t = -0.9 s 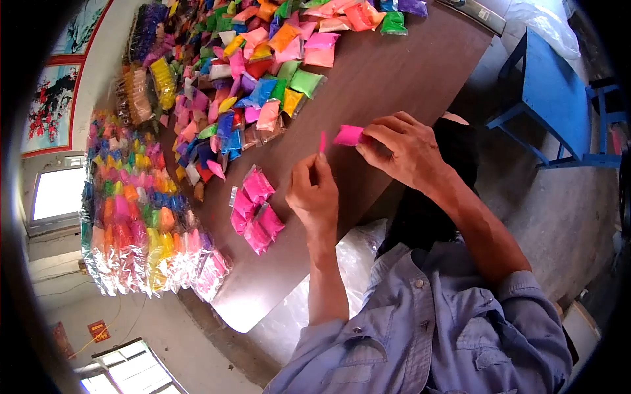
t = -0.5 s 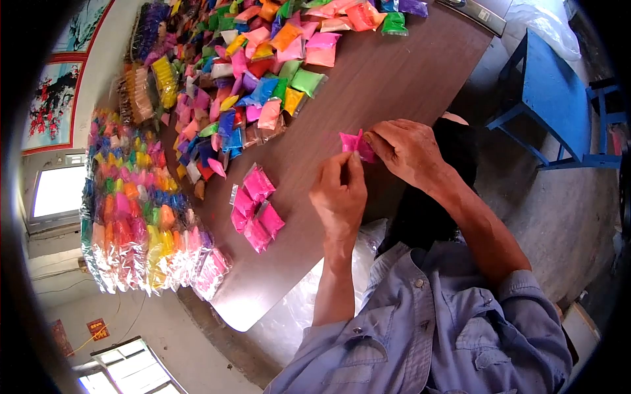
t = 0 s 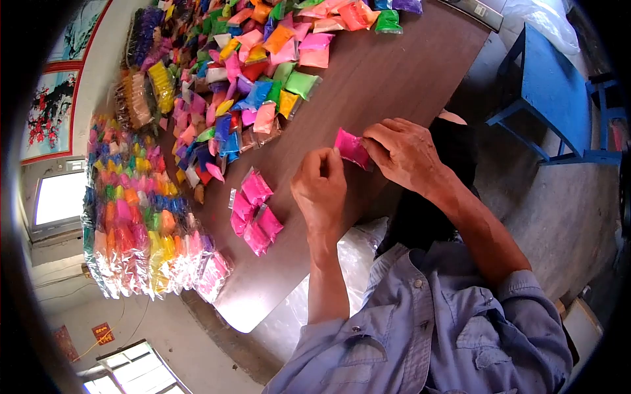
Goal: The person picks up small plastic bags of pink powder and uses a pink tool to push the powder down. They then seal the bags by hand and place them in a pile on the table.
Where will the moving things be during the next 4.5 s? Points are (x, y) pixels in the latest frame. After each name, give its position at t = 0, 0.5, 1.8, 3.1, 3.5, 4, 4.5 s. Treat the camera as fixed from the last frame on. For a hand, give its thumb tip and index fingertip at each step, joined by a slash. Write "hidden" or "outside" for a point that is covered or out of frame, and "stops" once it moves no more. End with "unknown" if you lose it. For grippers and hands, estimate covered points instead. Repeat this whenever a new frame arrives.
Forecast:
thin pink tool: (336, 152) (333, 145) (344, 147) (335, 160) (339, 164) hidden hidden
left hand: (336, 151)/(332, 154) (332, 158)/(329, 160) (340, 159)/(336, 162) (332, 167)/(329, 171) (338, 168)/(336, 172) (338, 164)/(334, 167) (333, 156)/(328, 159)
right hand: (368, 144)/(371, 140) (369, 143)/(374, 139) (366, 156)/(366, 145) (360, 168)/(363, 146) (359, 166)/(364, 146) stops

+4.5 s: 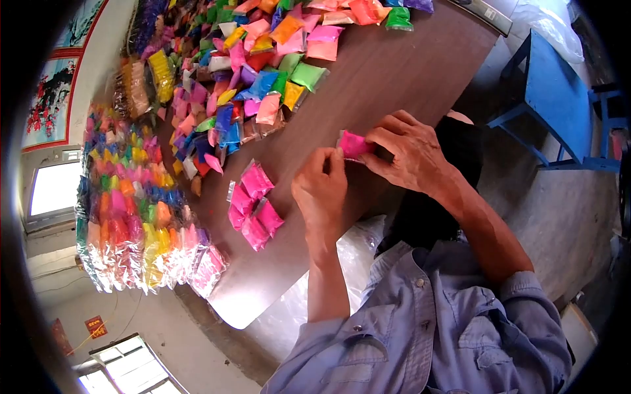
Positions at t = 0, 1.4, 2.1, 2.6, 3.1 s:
small bag of pink powder: (354, 146) (354, 148) (343, 154) (285, 198) (270, 203)
thin pink tool: hidden (338, 153) (207, 222) (221, 234) (223, 234)
left hand: (339, 150)/(333, 153) (336, 165)/(331, 168) (209, 229)/(218, 231) (222, 241)/(229, 243) (223, 240)/(229, 241)
right hand: (365, 157)/(373, 144) (370, 150)/(371, 143) (364, 156)/(356, 148) (298, 203)/(293, 196) (281, 207)/(278, 200)

